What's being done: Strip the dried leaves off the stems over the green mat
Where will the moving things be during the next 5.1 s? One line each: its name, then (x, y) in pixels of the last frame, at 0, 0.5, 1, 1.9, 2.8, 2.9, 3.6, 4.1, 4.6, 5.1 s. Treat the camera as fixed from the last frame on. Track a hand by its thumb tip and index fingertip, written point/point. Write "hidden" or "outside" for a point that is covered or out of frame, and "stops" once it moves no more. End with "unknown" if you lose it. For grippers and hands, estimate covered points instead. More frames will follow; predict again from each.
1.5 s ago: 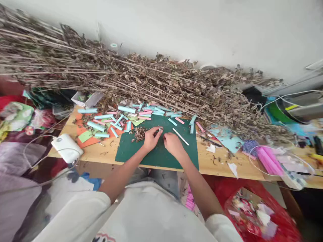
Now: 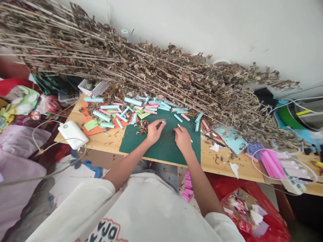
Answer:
light blue paper tube: (163, 122) (162, 123) (166, 129) stops
thin white stick: (185, 133) (185, 133) (185, 133) (184, 131) (185, 128) (182, 127) (178, 125) (174, 127) stops
left hand: (164, 122)/(165, 121) (165, 125)/(165, 123) (168, 130)/(169, 128) stops
right hand: (177, 131)/(172, 130) (170, 136)/(167, 136) (173, 127)/(170, 127) (185, 133)/(183, 132) (182, 127)/(185, 127) (181, 128)/(183, 127) (178, 126)/(177, 126) (173, 129)/(171, 129) stops

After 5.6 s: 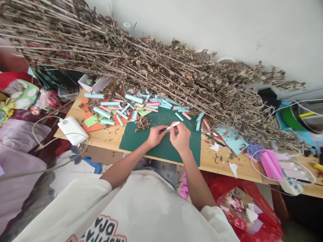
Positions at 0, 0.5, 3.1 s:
thin white stick: (174, 125) (174, 125) (169, 121)
left hand: (168, 131)/(169, 128) (168, 131)/(169, 129) (166, 131)/(165, 133)
right hand: (173, 127)/(171, 127) (172, 127)/(170, 127) (170, 117)/(173, 128)

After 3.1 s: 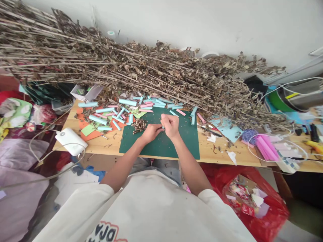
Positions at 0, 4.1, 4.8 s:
thin white stick: (163, 119) (164, 121) (197, 132)
right hand: (164, 115)/(169, 126) (163, 117)/(170, 126) (230, 122)/(219, 135)

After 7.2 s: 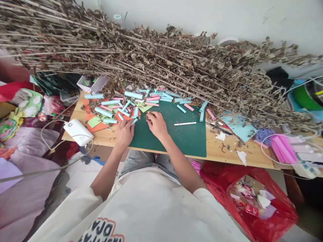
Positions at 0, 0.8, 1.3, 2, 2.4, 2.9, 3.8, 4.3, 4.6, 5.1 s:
small clump of dried leaves: (150, 118) (168, 114) (169, 117) (171, 114) (173, 115) (174, 118) (169, 114) stops
left hand: (134, 124)/(134, 119) (157, 125)/(160, 120) (164, 120)/(168, 112) (167, 116)/(171, 111) (165, 120)/(167, 114) (172, 118)/(174, 115) (166, 127)/(165, 123) (166, 126)/(165, 124) (168, 128)/(167, 124) (164, 127)/(163, 124)
right hand: (149, 120)/(146, 115) (170, 121)/(172, 112) (175, 118)/(170, 114) (177, 115)/(174, 114) (182, 117)/(180, 116) (181, 117)/(182, 116) (167, 128)/(169, 123) (172, 128)/(170, 126) (170, 127)/(168, 126) (171, 125)/(168, 121)

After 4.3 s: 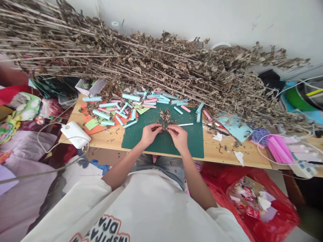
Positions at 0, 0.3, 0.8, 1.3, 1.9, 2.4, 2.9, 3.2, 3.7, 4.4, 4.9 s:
right hand: (169, 129)/(167, 128) (167, 129)/(165, 128) (168, 127)/(165, 123) (175, 119)/(172, 117) (166, 126)/(166, 125) (164, 129)/(164, 123) (163, 129)/(163, 126) (164, 129)/(165, 128) (164, 130)/(161, 127) (165, 132)/(161, 131) (166, 131)/(165, 126)

